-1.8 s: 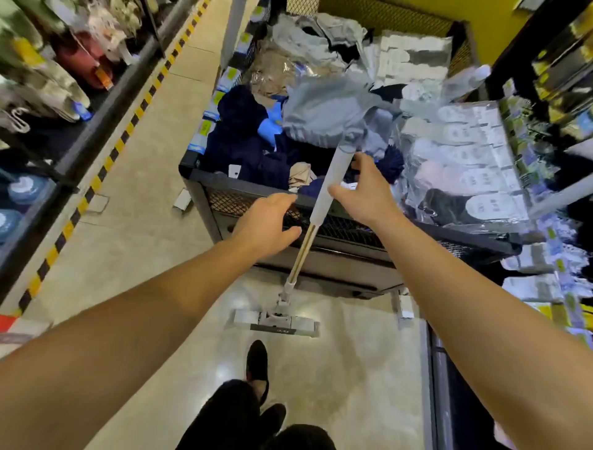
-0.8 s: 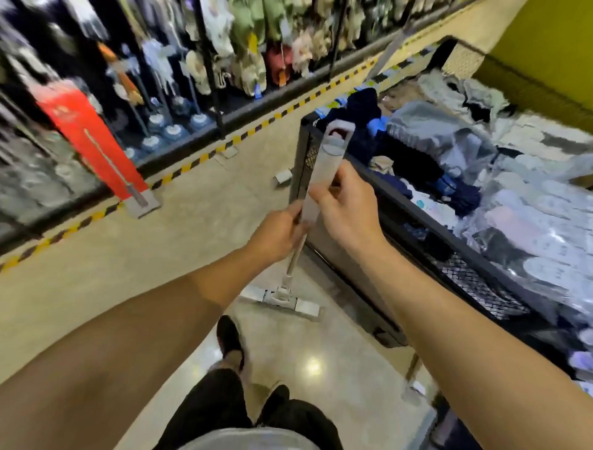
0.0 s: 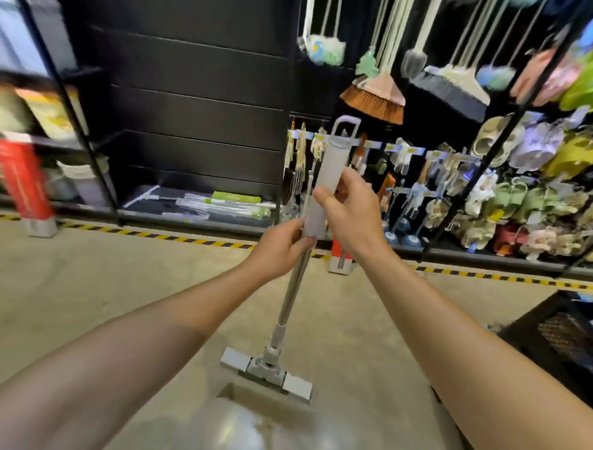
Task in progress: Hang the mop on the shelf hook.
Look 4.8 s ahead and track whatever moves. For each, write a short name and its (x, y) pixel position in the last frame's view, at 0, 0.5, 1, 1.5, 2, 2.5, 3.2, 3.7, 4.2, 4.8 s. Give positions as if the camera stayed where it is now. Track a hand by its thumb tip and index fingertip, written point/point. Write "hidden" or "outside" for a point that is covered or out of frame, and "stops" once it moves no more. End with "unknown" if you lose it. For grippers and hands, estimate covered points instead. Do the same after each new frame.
white sponge mop with steel pole: (292, 292) (158, 220) (161, 141) (181, 83) (189, 46) (210, 21) (221, 15) (223, 19) (228, 21) (229, 23)
left hand: (313, 237)/(315, 230) (176, 148)/(182, 148) (164, 68)/(170, 71) (187, 30)/(187, 24) (198, 2)/(199, 1) outside outside outside outside outside
right hand: (316, 186)/(320, 180) (152, 92)/(169, 67) (148, 19)/(155, 4) outside outside outside outside outside outside outside

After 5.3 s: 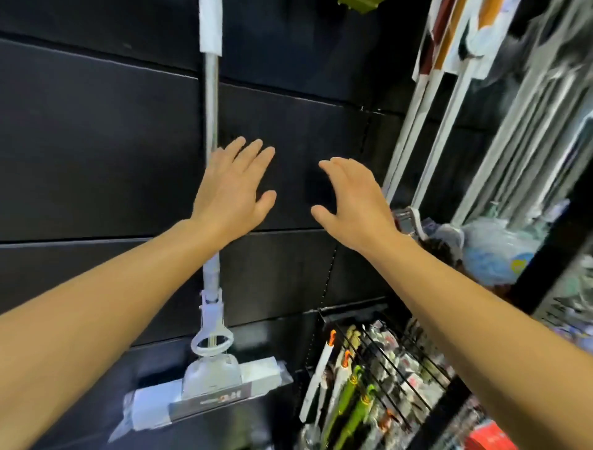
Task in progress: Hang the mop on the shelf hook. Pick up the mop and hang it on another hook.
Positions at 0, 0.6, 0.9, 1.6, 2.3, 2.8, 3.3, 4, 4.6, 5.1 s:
left hand: (273, 189)/(266, 145) outside outside outside outside outside outside outside outside outside
right hand: (313, 206)/(325, 161) outside outside unknown

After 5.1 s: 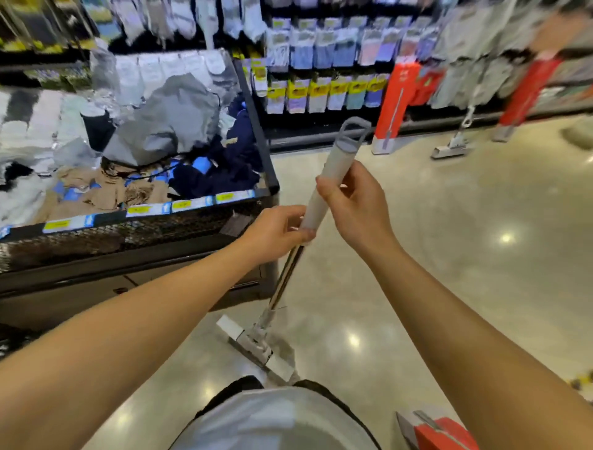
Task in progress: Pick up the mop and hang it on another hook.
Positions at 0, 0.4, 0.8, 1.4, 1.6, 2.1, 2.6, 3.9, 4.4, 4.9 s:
white sponge mop with steel pole: (284, 278) (417, 257) (508, 228) outside outside outside outside outside hidden hidden
left hand: (314, 232)/(316, 225) (479, 206)/(482, 198) (583, 175)/(586, 172) outside outside outside outside unknown
right hand: (319, 179)/(325, 173) (524, 147)/(529, 145) outside outside outside outside outside unknown

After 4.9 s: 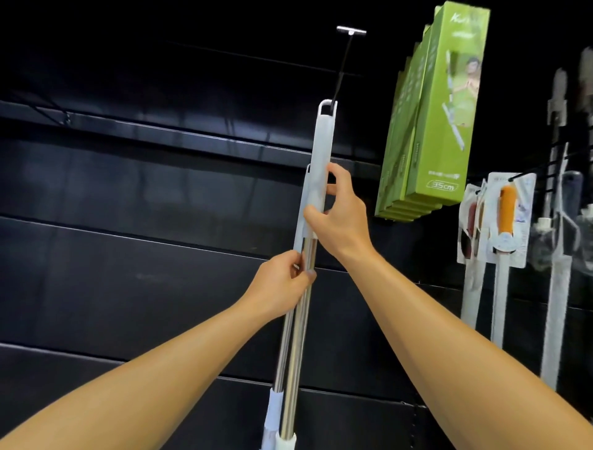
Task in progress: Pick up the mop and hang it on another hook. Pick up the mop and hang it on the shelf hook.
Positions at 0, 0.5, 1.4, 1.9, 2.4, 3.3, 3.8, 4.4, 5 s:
white sponge mop with steel pole: (293, 380) (287, 378) (281, 365) stops
left hand: (313, 266)/(310, 270) (305, 283)/(293, 246) (293, 308)/(293, 278) (287, 320)/(290, 290) outside/(248, 429) unknown
right hand: (307, 206)/(328, 164) (303, 222)/(321, 188) (297, 236)/(312, 211) (304, 279)/(308, 246) outside/(327, 437) unknown

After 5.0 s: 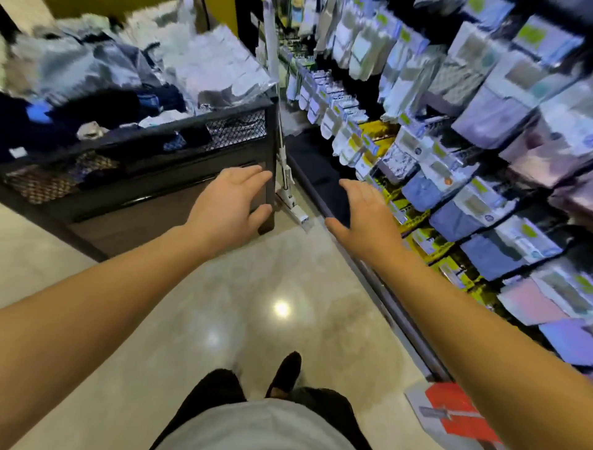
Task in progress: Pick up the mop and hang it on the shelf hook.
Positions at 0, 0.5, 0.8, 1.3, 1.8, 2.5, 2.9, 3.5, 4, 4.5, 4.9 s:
white sponge mop with steel pole: (279, 125) (279, 125) (279, 125) (272, 136) (281, 151) (287, 160) (268, 216) (158, 378) outside hidden hidden
left hand: (267, 208)/(264, 171) (265, 97)/(259, 72) (263, 45)/(255, 22) (279, 17)/(270, 4) (299, 24)/(294, 13) (301, 4)/outside (269, 47)/(264, 23) outside unknown
right hand: (328, 216)/(344, 182) (311, 107)/(321, 80) (298, 68)/(306, 46) (289, 51)/(289, 33) (293, 63)/(284, 56) (297, 65)/(293, 53) (277, 123)/(267, 117) outside unknown

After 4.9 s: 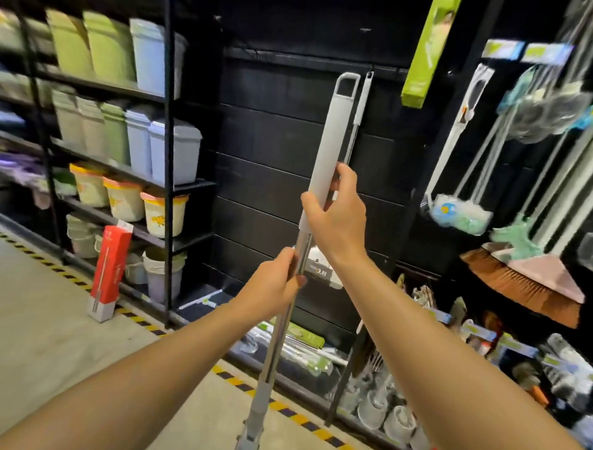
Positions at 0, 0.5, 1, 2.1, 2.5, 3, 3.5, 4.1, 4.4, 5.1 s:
white sponge mop with steel pole: (276, 343) (296, 255) (313, 213) (337, 180) (342, 181) (344, 184) (348, 185) (343, 190) stops
left hand: (304, 276)/(295, 273) (313, 192)/(306, 187) (329, 161)/(325, 159) (346, 133)/(344, 132) (349, 139)/(347, 136) (347, 144)/(351, 129) (347, 154)/(352, 136) (342, 165)/(346, 147) (328, 180)/(331, 165) (253, 277)/(247, 264)
right hand: (304, 188)/(332, 162) (313, 127)/(337, 102) (332, 109)/(351, 91) (349, 97)/(360, 83) (351, 103)/(362, 88) (351, 108)/(362, 92) (354, 119)/(361, 101) (353, 140)/(358, 122) (344, 169)/(350, 153) (276, 271)/(271, 254)

